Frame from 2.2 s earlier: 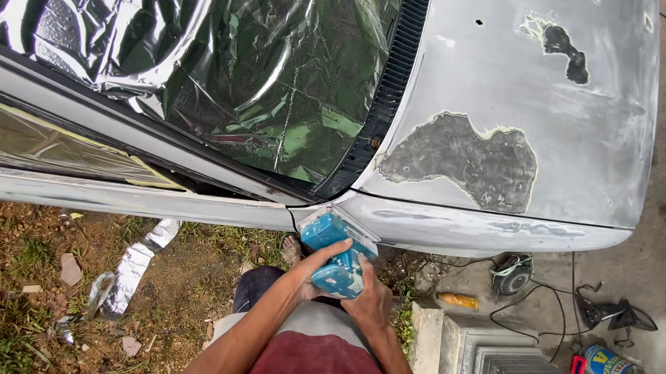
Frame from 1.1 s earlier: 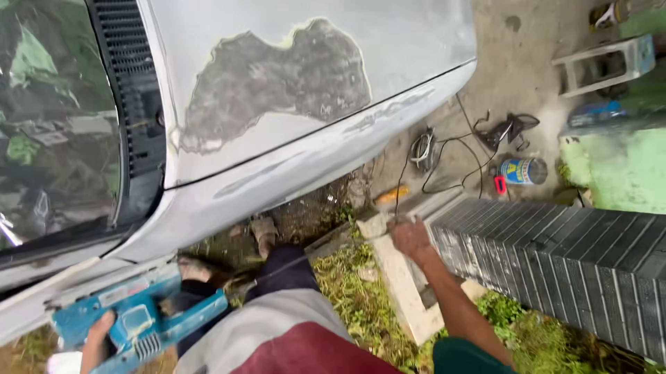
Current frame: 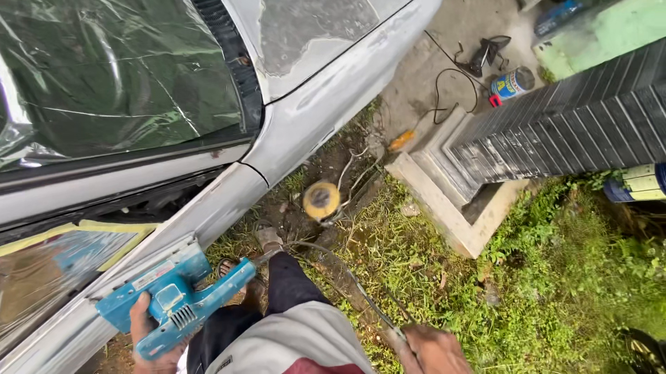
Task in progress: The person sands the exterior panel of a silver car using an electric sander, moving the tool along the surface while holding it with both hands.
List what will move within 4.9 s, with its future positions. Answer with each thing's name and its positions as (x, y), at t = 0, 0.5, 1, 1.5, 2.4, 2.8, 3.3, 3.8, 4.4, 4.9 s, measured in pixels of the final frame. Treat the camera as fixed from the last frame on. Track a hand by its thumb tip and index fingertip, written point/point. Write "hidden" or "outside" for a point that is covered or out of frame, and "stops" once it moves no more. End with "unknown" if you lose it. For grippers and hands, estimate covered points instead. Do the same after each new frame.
blue electric sander: (170, 298) (220, 266) (239, 236) (203, 267) (106, 352) (140, 314) (151, 307) (138, 319) (112, 340) (132, 328)
yellow extension cord reel: (322, 199) (290, 234) stops
gray sander power cord: (375, 306) (381, 241) (387, 188) (294, 199) (294, 199) hidden hidden hidden hidden hidden
left hand: (144, 296)/(170, 278) (193, 257)/(219, 254) (217, 233)/(243, 229) (176, 266)/(209, 252) (74, 367)/outside (111, 335)/(119, 362) (119, 324)/(130, 352) (104, 341)/(118, 367) (77, 367)/outside (102, 354)/outside

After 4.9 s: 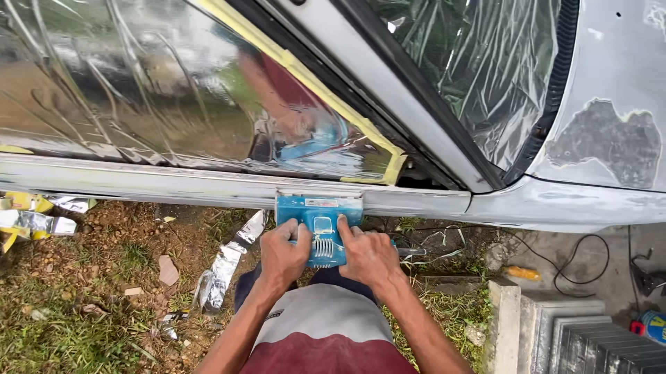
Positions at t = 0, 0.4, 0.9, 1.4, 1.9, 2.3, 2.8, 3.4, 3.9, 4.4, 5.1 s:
blue electric sander: (322, 225) (355, 231) (347, 230) (348, 253) (342, 232) (333, 228) (315, 229) (286, 229) (277, 229) (302, 231) (306, 228)
left hand: (302, 225)/(294, 247) (340, 233)/(331, 254) (328, 232)/(322, 250) (365, 254)/(352, 259) (374, 241)/(358, 248) (358, 240)/(348, 243) (336, 237)/(326, 244) (289, 231)/(275, 245) (277, 230)/(261, 245) (312, 235)/(301, 246) (330, 242)/(315, 241)
right hand: (348, 264)/(340, 220) (381, 267)/(372, 226) (366, 266)/(361, 224) (335, 294)/(363, 252) (322, 266)/(360, 239) (314, 266)/(346, 239) (297, 266)/(330, 235) (270, 272)/(303, 226) (268, 277)/(294, 220) (288, 270)/(319, 229) (281, 264)/(316, 237)

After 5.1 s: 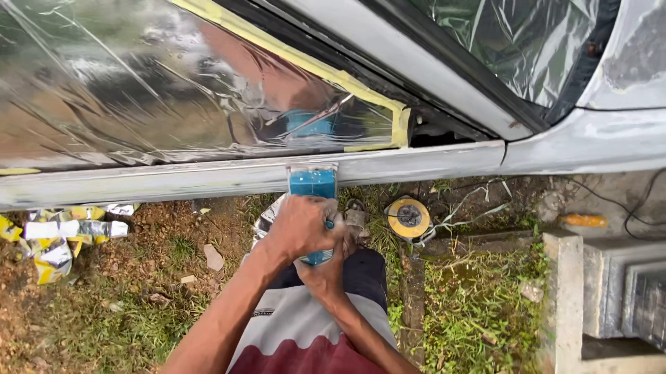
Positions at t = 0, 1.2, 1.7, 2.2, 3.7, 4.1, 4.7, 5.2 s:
blue electric sander: (313, 210) (225, 218) (281, 211) (350, 201) (318, 207) (365, 201) (440, 190) (448, 191)
left hand: (340, 221)/(323, 222) (246, 227)/(226, 236) (306, 226)/(293, 231) (377, 218)/(369, 221) (340, 215)/(321, 230) (390, 211)/(376, 223) (470, 206)/(460, 210) (484, 205)/(472, 207)
right hand: (293, 250)/(327, 217) (216, 262)/(245, 215) (263, 254)/(292, 217) (328, 246)/(356, 210) (306, 253)/(337, 209) (351, 249)/(382, 209) (425, 237)/(454, 200) (429, 238)/(456, 200)

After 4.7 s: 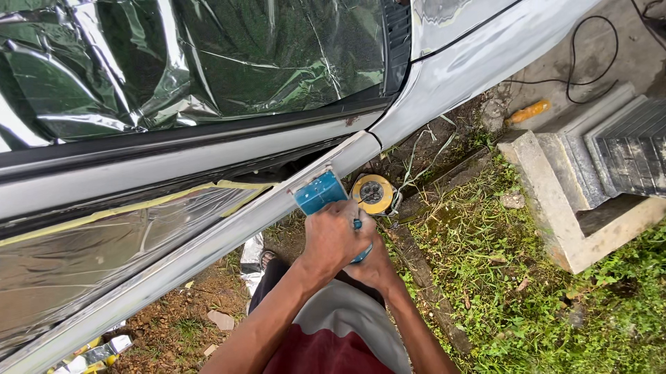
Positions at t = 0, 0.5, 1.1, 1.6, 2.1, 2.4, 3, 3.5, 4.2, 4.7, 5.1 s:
blue electric sander: (330, 211) (336, 210) (267, 257) (219, 293) (253, 268) (265, 261) (265, 259) (248, 271) (257, 265) (232, 281) (272, 255)
left hand: (361, 214)/(353, 224) (369, 211)/(361, 217) (296, 263)/(286, 272) (244, 294)/(229, 312) (282, 273)/(268, 285) (295, 268)/(284, 274) (293, 266)/(282, 276) (277, 275)/(265, 285) (285, 269)/(275, 278) (251, 285)/(239, 301) (298, 257)/(285, 267)
right hand: (339, 260)/(350, 211) (342, 259)/(351, 210) (275, 306)/(283, 256) (233, 337)/(239, 280) (261, 314)/(275, 270) (267, 312)/(284, 271) (269, 311)/(281, 267) (262, 318)/(274, 272) (264, 323)/(275, 276) (243, 329)/(256, 277) (278, 304)/(292, 260)

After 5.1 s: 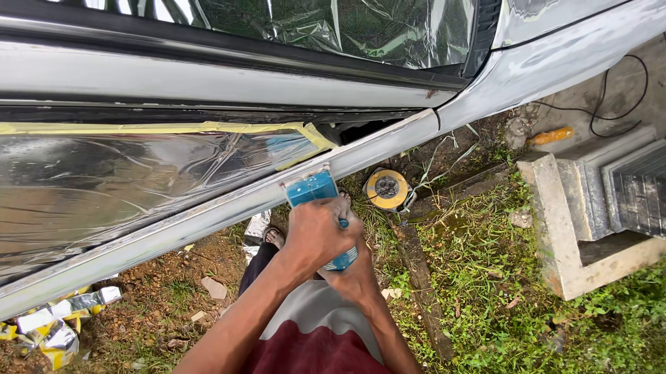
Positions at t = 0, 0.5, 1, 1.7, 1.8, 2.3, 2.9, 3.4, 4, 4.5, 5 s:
blue electric sander: (321, 214) (309, 220) (262, 241) (363, 189) (370, 188) (331, 206) (266, 227) (304, 218) (385, 184) (341, 203) (283, 228)
left hand: (352, 219)/(337, 226) (339, 229)/(325, 235) (272, 251)/(263, 270) (395, 202)/(386, 210) (400, 198)/(392, 206) (309, 226)/(317, 238) (244, 259)/(243, 263) (289, 235)/(290, 235) (370, 193)/(370, 200) (321, 211)/(325, 217) (260, 233)/(267, 238)
right hand: (316, 265)/(333, 225) (303, 275)/(321, 232) (276, 287)/(287, 232) (366, 248)/(373, 184) (377, 246)/(382, 183) (375, 235)/(320, 193) (308, 270)/(249, 223) (347, 247)/(291, 205) (432, 211)/(376, 169) (385, 229)/(327, 187) (323, 253)/(266, 212)

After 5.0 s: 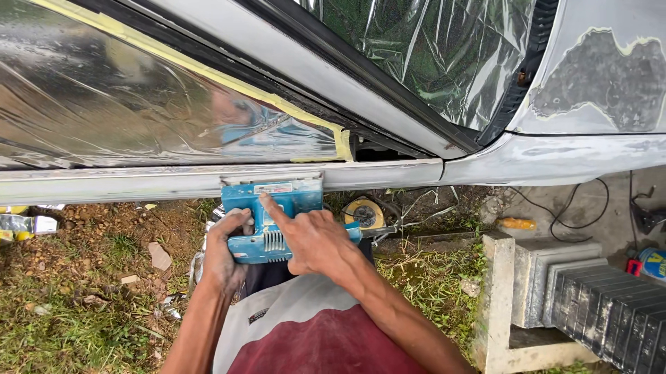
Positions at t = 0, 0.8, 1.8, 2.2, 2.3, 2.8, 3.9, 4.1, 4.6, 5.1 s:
blue electric sander: (275, 216) (352, 216) (249, 221) (222, 225) (230, 224) (296, 218) (311, 214) (323, 209) (380, 210) (358, 211)
left hand: (249, 214)/(253, 221) (341, 216)/(337, 222) (247, 189)/(258, 206) (222, 191)/(234, 208) (232, 191)/(241, 209) (294, 187)/(304, 211) (309, 182)/(315, 201) (325, 179)/(328, 199) (381, 178)/(386, 203) (354, 175)/(364, 203)
right hand: (306, 252)/(268, 196) (381, 254)/(347, 195) (278, 257)/(240, 199) (252, 263)/(218, 203) (260, 265)/(227, 205) (327, 258)/(294, 199) (345, 248)/(303, 192) (357, 248)/(315, 191) (411, 250)/(377, 194) (389, 250)/(352, 191)

